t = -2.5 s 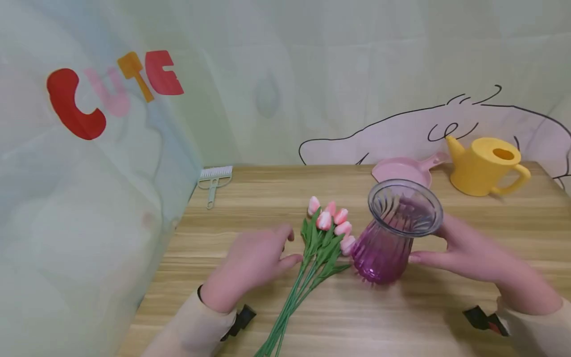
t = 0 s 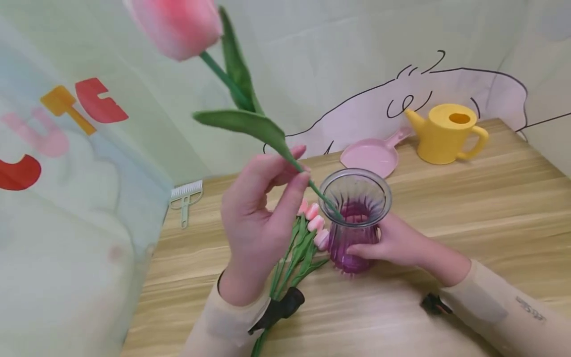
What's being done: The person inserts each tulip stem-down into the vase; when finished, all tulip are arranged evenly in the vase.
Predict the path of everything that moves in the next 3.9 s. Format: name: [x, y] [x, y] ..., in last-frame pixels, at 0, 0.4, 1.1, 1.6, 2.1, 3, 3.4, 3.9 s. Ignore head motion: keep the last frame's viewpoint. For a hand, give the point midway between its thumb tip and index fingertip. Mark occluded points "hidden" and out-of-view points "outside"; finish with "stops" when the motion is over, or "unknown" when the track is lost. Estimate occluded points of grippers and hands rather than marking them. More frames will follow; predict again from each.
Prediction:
pink tulip: [266, 131] [331, 151] [326, 181] stops
pink tulip: [285, 256] [285, 256] [285, 256] [285, 256] [273, 263] [271, 245] [244, 195] hidden
left hand: [296, 168] [329, 185] [291, 167] [275, 216] [263, 274] [260, 250] [245, 217] unknown

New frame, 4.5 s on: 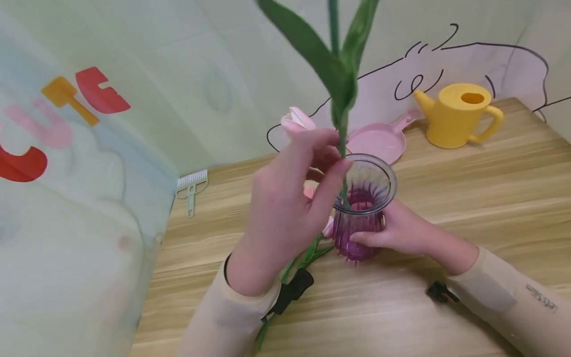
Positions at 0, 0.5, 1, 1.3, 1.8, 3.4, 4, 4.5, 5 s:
pink tulip: [342, 104] [390, 171] stops
pink tulip: hidden hidden [289, 246] [289, 246] [287, 251] [142, 189] [304, 127] [380, 186] [380, 186]
left hand: [333, 152] [324, 170] [283, 187] [280, 221] [272, 280] [246, 183] [323, 170] [328, 168] [286, 232]

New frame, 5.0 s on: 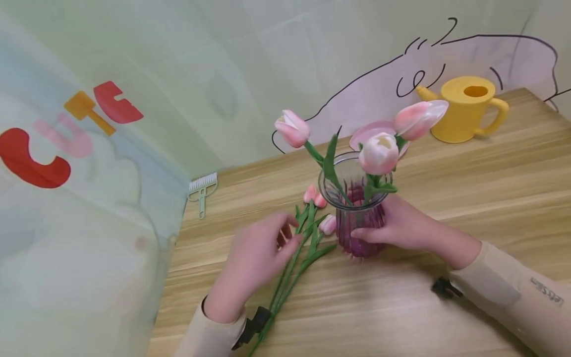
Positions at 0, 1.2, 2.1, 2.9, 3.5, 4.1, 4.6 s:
pink tulip: [300, 245] [296, 249] [250, 157] [230, 104] [332, 192] [328, 187] [328, 187]
pink tulip: [298, 230] [298, 230] [298, 230] [298, 230] [298, 230] [298, 230] [290, 251]
left hand: [289, 229] [272, 280] [260, 243] [308, 172] [321, 177] [283, 208] [270, 272]

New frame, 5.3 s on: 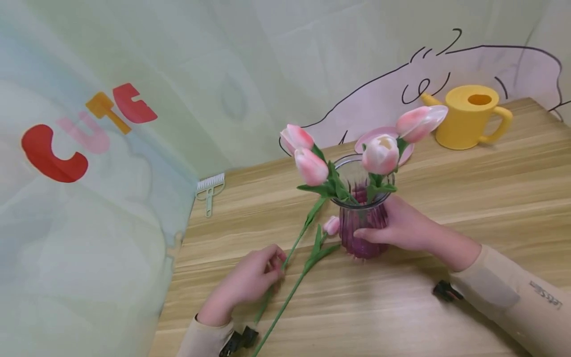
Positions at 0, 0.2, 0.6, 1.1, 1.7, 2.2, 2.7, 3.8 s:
pink tulip: [299, 239] [300, 218] [232, 160] [181, 120] [277, 119] [332, 189] stops
pink tulip: [306, 269] [306, 269] [306, 269] [306, 269] [306, 269] [306, 269] [306, 269] [294, 251]
left hand: [275, 264] [274, 252] [253, 216] [260, 190] [315, 156] [308, 169] [288, 244] [277, 285]

